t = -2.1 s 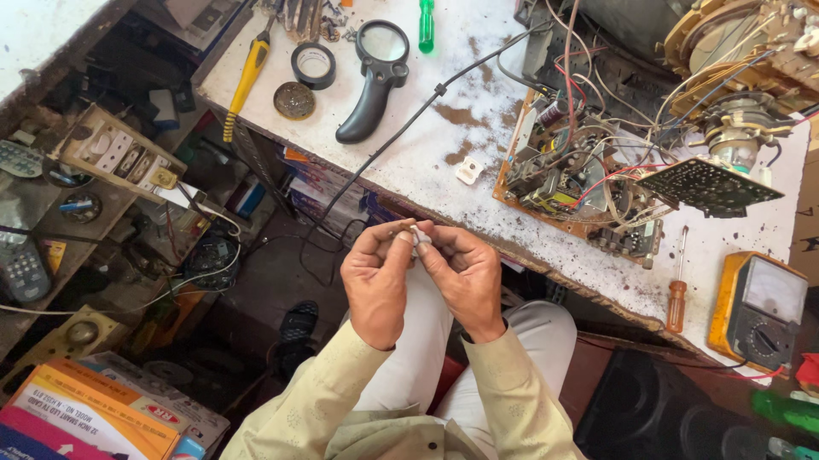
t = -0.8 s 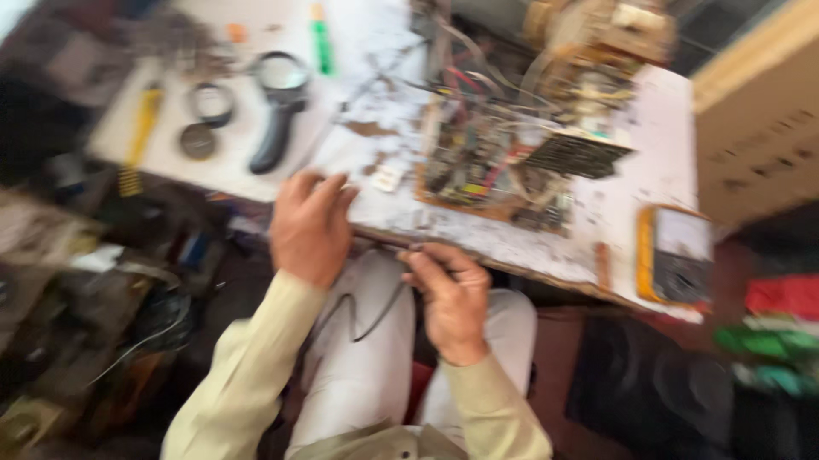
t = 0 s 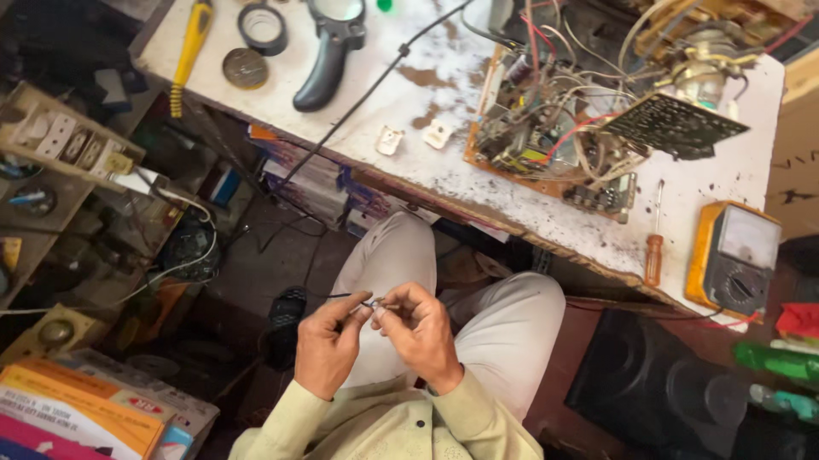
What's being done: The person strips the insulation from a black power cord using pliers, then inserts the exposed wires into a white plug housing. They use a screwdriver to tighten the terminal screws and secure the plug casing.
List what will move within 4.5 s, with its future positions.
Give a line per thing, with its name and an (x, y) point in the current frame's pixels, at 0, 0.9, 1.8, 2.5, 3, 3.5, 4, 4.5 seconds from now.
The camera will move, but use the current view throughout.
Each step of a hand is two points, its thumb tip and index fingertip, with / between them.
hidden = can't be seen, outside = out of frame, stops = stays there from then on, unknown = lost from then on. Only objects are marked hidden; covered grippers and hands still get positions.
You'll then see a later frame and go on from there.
black power cord: (311, 153) (304, 160) (302, 166) stops
blue-handled pliers: hidden (445, 219) (405, 318) (399, 353) (392, 341) stops
left hand: (364, 312)/(366, 295) (339, 289)/(346, 282) (372, 313)/(369, 303) (371, 298)/(378, 298) (364, 304)/(379, 310) (365, 306)/(381, 311) stops
right hand: (379, 311)/(380, 306) (438, 212)/(444, 196) (384, 327)/(389, 323) (384, 355)/(389, 343) (377, 341)/(384, 341) stops

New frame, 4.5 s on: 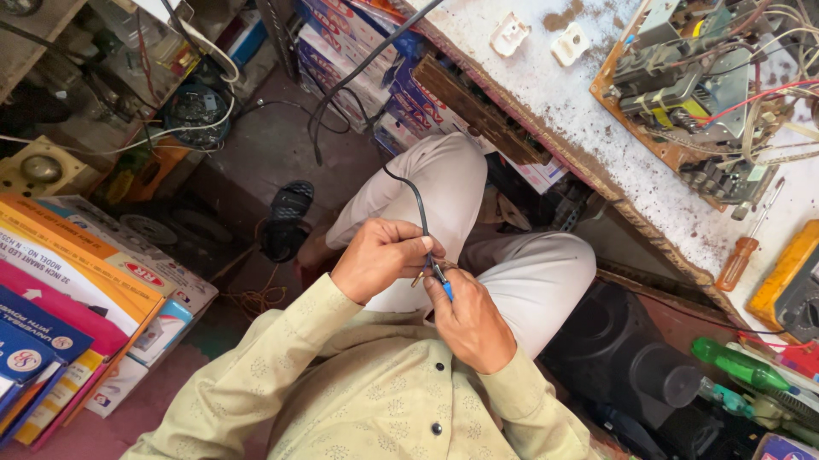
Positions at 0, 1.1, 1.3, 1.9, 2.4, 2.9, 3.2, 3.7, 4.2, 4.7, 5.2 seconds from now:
black power cord: (384, 45) (384, 44) (382, 47) (381, 48) (391, 39) (418, 22) (423, 18) (431, 15) (437, 11) (441, 8) (450, 9)
blue-handled pliers: (442, 281) (441, 283) (440, 284) (438, 284) (494, 285) (499, 242) (531, 233) (533, 233) (554, 239) (532, 232) (527, 226)
left hand: (427, 241)/(439, 250) (424, 247)/(436, 254) (426, 247)/(436, 253) (424, 248)/(434, 254) (417, 236)/(429, 245) (447, 256)/(457, 233) (467, 246)/(474, 222) (463, 217)/(463, 208) (485, 258)/(492, 246) (475, 235)/(476, 220) (461, 233)/(482, 257)
right hand: (431, 279)/(431, 277) (427, 282)/(430, 279) (428, 281)/(431, 275) (423, 279)/(429, 288) (460, 272)/(470, 258) (463, 248)/(461, 256) (497, 237)/(487, 243) (500, 234)/(490, 244) (512, 242)/(509, 235) (500, 230)/(492, 223) (499, 235)/(486, 238)

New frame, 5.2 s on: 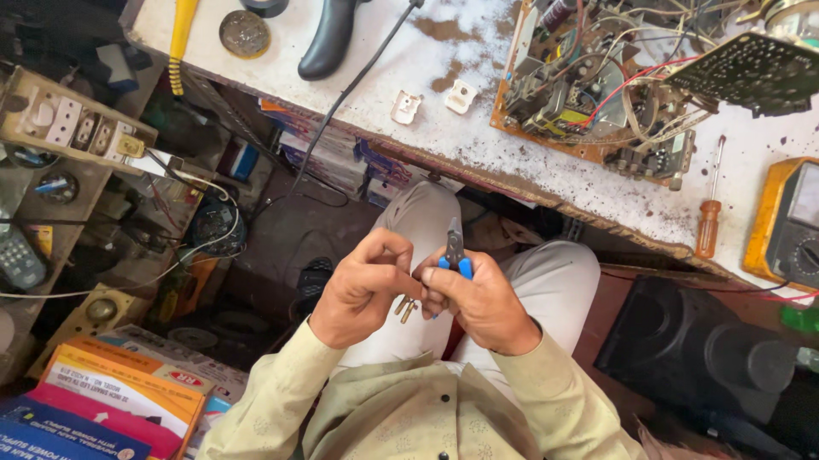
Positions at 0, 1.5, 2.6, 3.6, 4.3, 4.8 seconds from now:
black power cord: (328, 118) (326, 114) (310, 121) (322, 122) (307, 132) (324, 120)
blue-handled pliers: (454, 257) (424, 298) (411, 248) (417, 260) (376, 266) hidden
left hand: (399, 278)/(417, 294) (380, 282)/(400, 295) (379, 269)/(385, 271) (389, 262)/(384, 260) (327, 277)/(327, 263) (352, 284)/(353, 268)
right hand: (431, 271)/(423, 277) (407, 295)/(420, 287) (401, 249)/(398, 266) (401, 266)/(406, 230) (354, 273)/(366, 259) (445, 157)/(452, 136)

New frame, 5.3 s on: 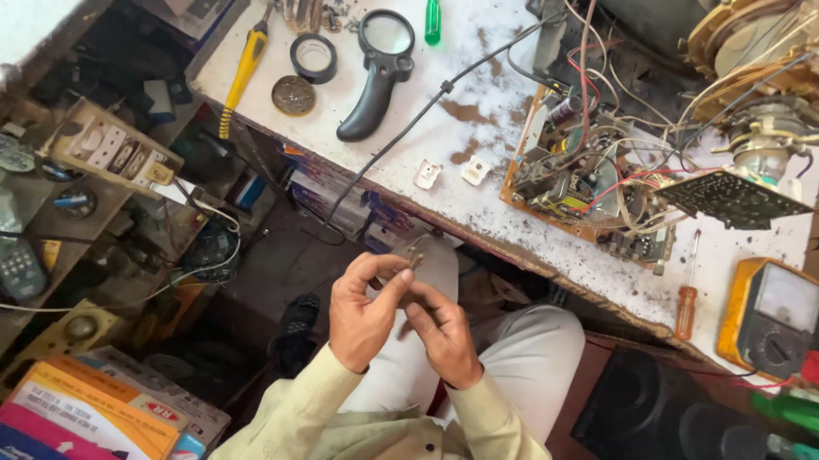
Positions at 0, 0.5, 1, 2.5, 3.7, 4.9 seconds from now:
black power cord: (358, 176) (361, 179) (418, 130) (368, 180) (363, 179) (360, 181)
white plug housing half: (427, 175) (427, 175) hidden (446, 239) (434, 247) (412, 236)
left hand: (405, 275)/(404, 268) (422, 249)/(420, 244) (441, 183)/(437, 149) (441, 249)/(445, 234) (430, 245)/(437, 233) (405, 229)/(404, 221)
right hand: (408, 304)/(395, 285) (430, 276)/(424, 276) (463, 272)/(460, 271) (464, 248)/(467, 233) (450, 233)/(448, 228) (429, 251)/(438, 236)

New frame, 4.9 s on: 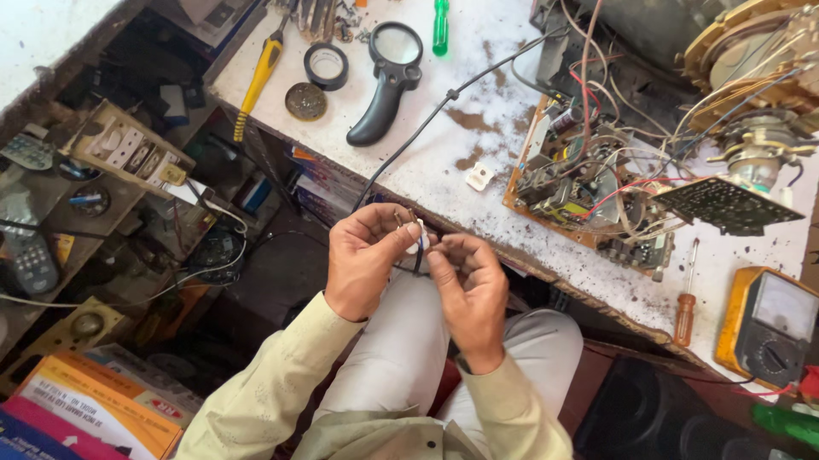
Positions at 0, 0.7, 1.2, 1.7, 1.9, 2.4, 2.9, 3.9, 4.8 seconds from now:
black power cord: (370, 183) (371, 185) (371, 184) (374, 181) (373, 183) (371, 181) (364, 184) (358, 183) (368, 202)
white plug housing half: (417, 239) (409, 247) (406, 246) (408, 267) (406, 267) (399, 248) (395, 243) (406, 238) (465, 268)
white plug housing half: (480, 176) (480, 176) (480, 176) (480, 176) (480, 176) (479, 174) (432, 197) (463, 182) (466, 180)
left hand: (412, 230)/(411, 222) (400, 240)/(396, 233) (401, 249)/(397, 241) (406, 269)/(405, 263) (403, 272)/(402, 266) (388, 240)/(392, 238) (387, 232)/(390, 234) (399, 226)/(402, 226) (452, 273)/(458, 261)
right hand: (434, 252)/(444, 237) (405, 257)/(403, 256) (408, 255)/(405, 252) (410, 270)/(405, 270) (405, 270)/(401, 273) (458, 171)/(487, 165) (421, 208)/(430, 193) (448, 186)/(456, 176) (462, 277)/(458, 266)

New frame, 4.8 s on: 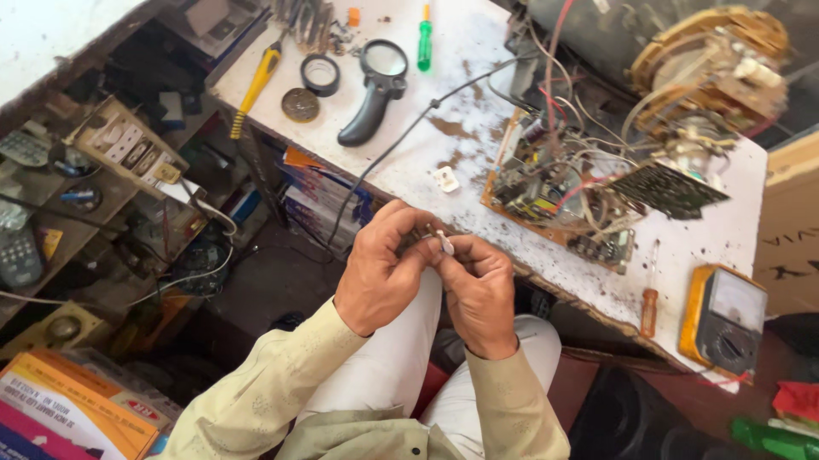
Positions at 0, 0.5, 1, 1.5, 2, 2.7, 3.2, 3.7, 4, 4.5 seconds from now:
black power cord: (357, 181) (374, 195) (368, 185) (358, 173) (355, 169) stops
white plug housing half: (444, 243) (473, 266) (448, 268) (410, 229) (395, 216) (399, 211) (403, 217) stops
white plug housing half: (445, 179) (445, 179) (445, 179) (445, 179) (451, 171) (458, 187) (448, 198) (415, 225) stops
left hand: (431, 243)/(436, 233) (467, 263)/(469, 257) (441, 266)/(444, 261) (398, 223)/(405, 219) (385, 204)/(393, 206) (387, 199)/(396, 203) (392, 205)/(399, 208) (399, 210)/(412, 213) (403, 211)/(416, 214) (408, 224)/(413, 212)
right hand: (442, 256)/(438, 245) (477, 278)/(470, 271) (450, 278)/(447, 274) (423, 231)/(414, 225) (441, 170)/(452, 167) (458, 185)/(460, 174) (440, 199)/(447, 185) (405, 233)/(410, 217) (406, 236)/(411, 223) (407, 237)/(410, 227)

